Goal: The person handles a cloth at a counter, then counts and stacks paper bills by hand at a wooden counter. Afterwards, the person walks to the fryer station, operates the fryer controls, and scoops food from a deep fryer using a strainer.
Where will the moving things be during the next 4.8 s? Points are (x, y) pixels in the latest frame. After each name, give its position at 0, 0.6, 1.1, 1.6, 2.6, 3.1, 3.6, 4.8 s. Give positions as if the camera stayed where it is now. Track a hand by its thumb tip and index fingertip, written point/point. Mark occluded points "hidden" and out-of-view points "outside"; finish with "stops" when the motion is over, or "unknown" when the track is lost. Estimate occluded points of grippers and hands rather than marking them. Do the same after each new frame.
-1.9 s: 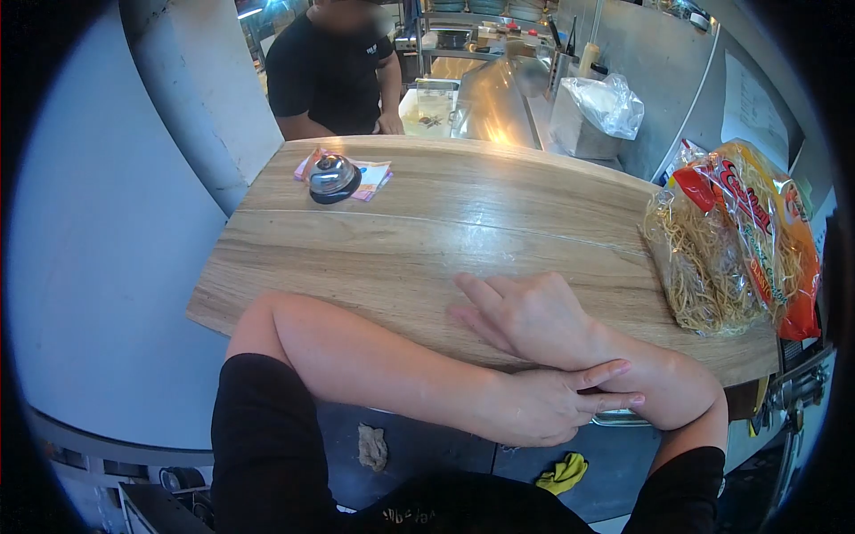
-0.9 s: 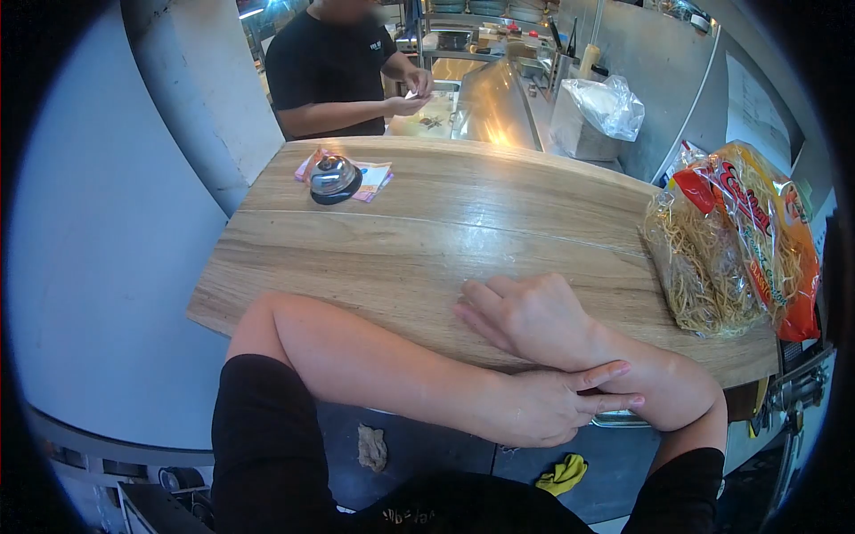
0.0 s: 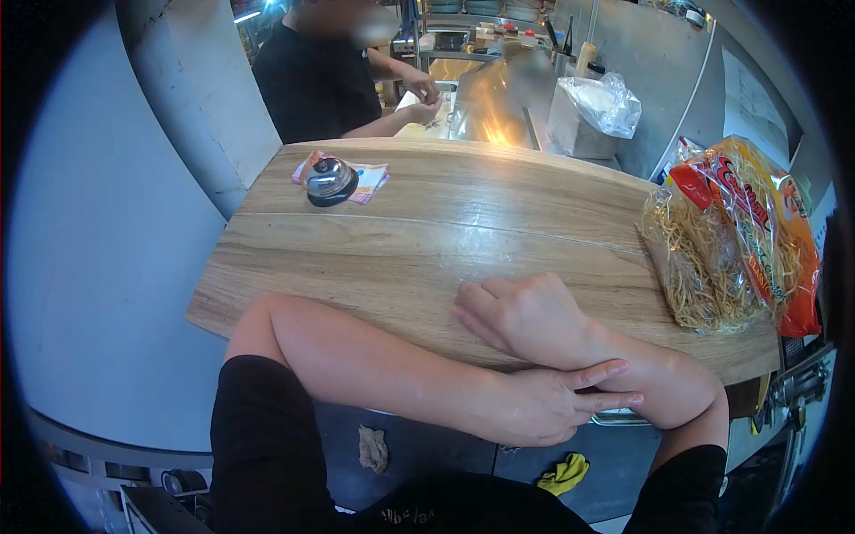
left hand: (553, 427)/(561, 410) (548, 428)/(574, 413) (551, 427)/(578, 408) (552, 427)/(575, 412) (547, 427)/(562, 412) (549, 426)/(566, 411) (553, 432)/(568, 412) (548, 427)/(576, 411)

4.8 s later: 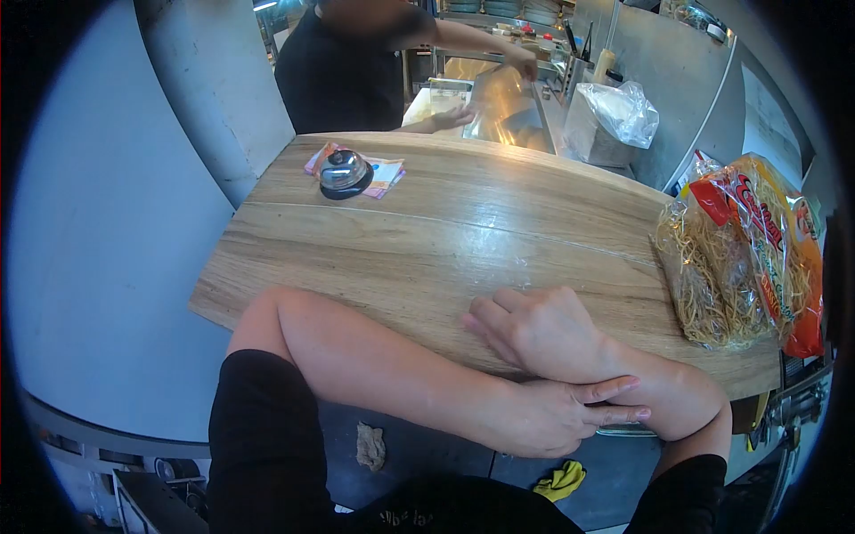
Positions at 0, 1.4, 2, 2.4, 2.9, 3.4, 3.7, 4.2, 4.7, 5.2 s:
chrome service bell: (345, 175) (345, 175) (345, 175) (350, 170) (313, 175) (295, 193) stops
stack of paper bills: (371, 175) (371, 175) (371, 175) (367, 178) (343, 170) (373, 179) (374, 193) (390, 195) (426, 156) (464, 153)
left hand: (554, 435)/(583, 420) (571, 454)/(600, 441) (348, 154)/(331, 117) (356, 198)/(347, 145) (319, 189)/(302, 161) (371, 177)/(381, 146) (370, 202)/(375, 174) (379, 203)/(379, 176) (435, 125)/(428, 125) (452, 136)/(456, 139)
right hand: (474, 331)/(497, 318) (476, 317)/(504, 308) (500, 228)/(521, 218) (368, 184)/(383, 157) (371, 192)/(383, 184) (378, 197)/(381, 171) (404, 208)/(403, 180) (432, 217)/(446, 198) (448, 158)/(450, 178) (480, 142)/(469, 150)

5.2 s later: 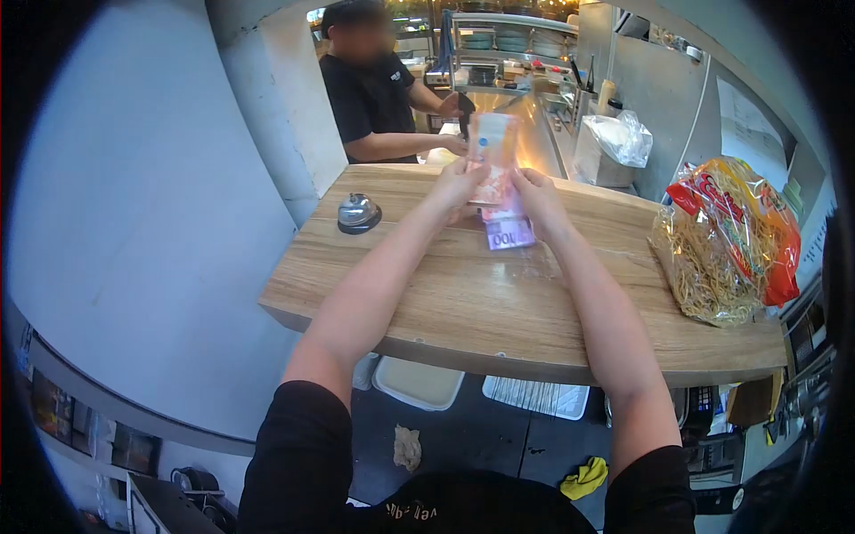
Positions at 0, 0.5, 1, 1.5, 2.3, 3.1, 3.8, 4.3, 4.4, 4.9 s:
stack of paper bills: (498, 180) (496, 190) (516, 181) (486, 188) (486, 181) stops
left hand: (488, 167)/(490, 169) (489, 175)/(484, 163) (472, 149)/(485, 150) (485, 160)/(486, 154) (486, 163)/(493, 163) (481, 162)/(487, 159) stops
right hand: (510, 172)/(502, 177) (501, 175)/(502, 176) (527, 164)/(523, 160) (492, 179)/(502, 165) (514, 158)/(503, 168) (522, 169)/(521, 162) (517, 164)/(517, 174) (533, 164)/(528, 165) (529, 168)/(525, 166) (515, 168)/(514, 172)

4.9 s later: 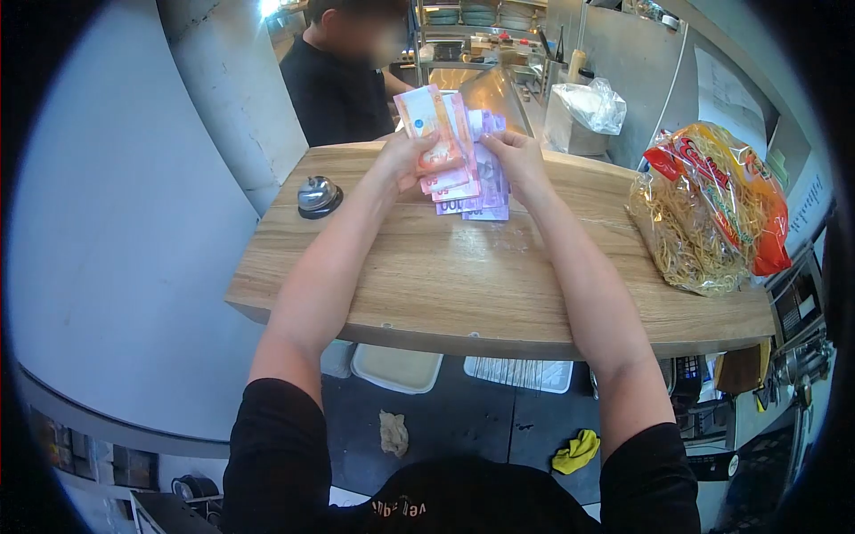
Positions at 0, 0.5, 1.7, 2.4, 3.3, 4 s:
right hand: (479, 138)/(479, 142) (481, 137)/(475, 137) (482, 138)/(483, 131) (480, 139)/(478, 139) (493, 136)/(492, 121) (485, 138)/(482, 135)

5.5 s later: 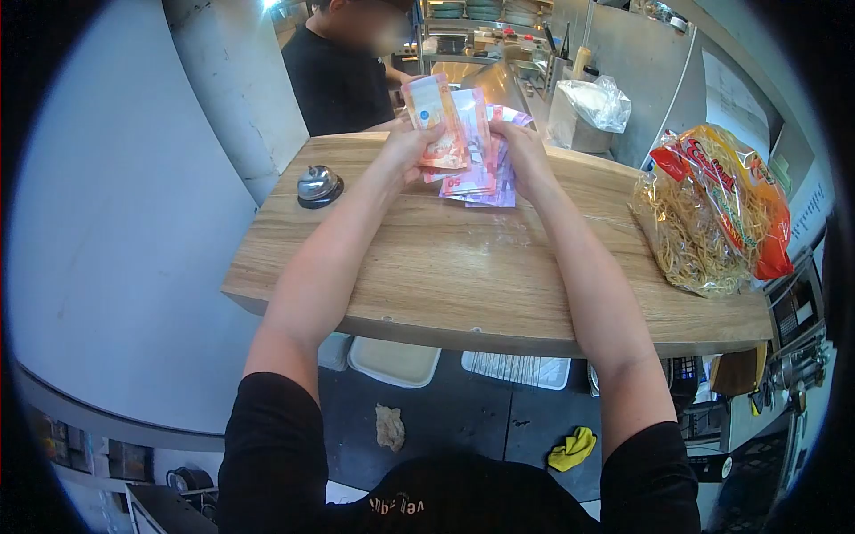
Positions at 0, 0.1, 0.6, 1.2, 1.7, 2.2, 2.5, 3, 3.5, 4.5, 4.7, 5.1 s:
right hand: (492, 124)/(482, 127) (488, 126)/(480, 130) (500, 120)/(504, 110) (499, 127)/(503, 125) (488, 126)/(484, 132) (488, 123)/(480, 133) (494, 122)/(498, 109) (485, 123)/(477, 125) (490, 125)/(489, 121) (490, 126)/(490, 129) (497, 127)/(506, 118) (490, 122)/(482, 124)

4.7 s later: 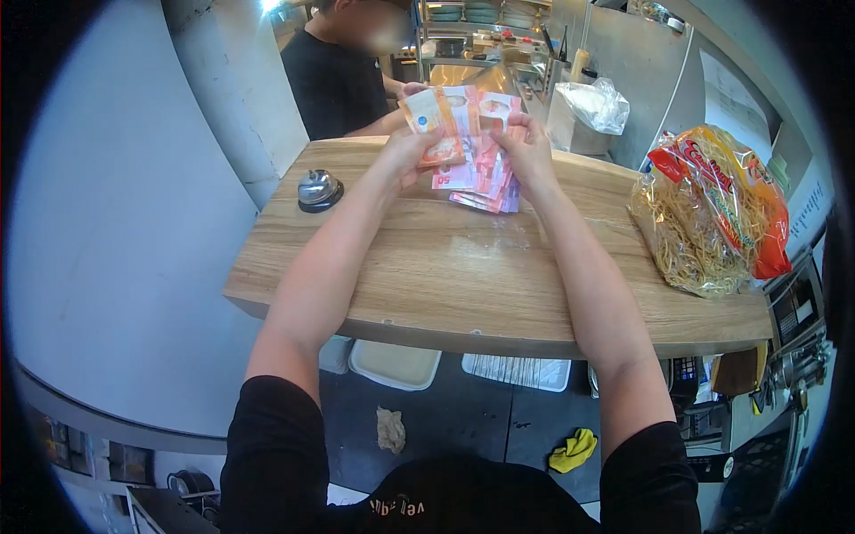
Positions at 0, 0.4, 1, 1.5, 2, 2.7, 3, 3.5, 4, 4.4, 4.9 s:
stack of paper bills: (468, 148) (468, 151) (470, 157) (466, 163) (449, 149) (468, 163) (469, 166) (462, 149) (462, 151) (466, 162) (468, 160)
left hand: (443, 127)/(448, 126) (448, 132)/(452, 130) (454, 138)/(456, 135) (469, 145)/(472, 139) (448, 139)/(448, 127) (442, 163)/(445, 139) (455, 159)/(455, 142) (454, 153)/(447, 138) (454, 156)/(450, 139) (454, 160)/(449, 143) (448, 154)/(448, 142)
right hand: (495, 131)/(504, 121) (488, 125)/(481, 128) (480, 133)/(475, 135) (471, 136)/(505, 107) (456, 168)/(456, 154) (493, 169)/(487, 151) (501, 171)/(490, 136) (499, 155)/(495, 142) (492, 163)/(498, 145) (500, 168)/(504, 153) (506, 167)/(507, 150)

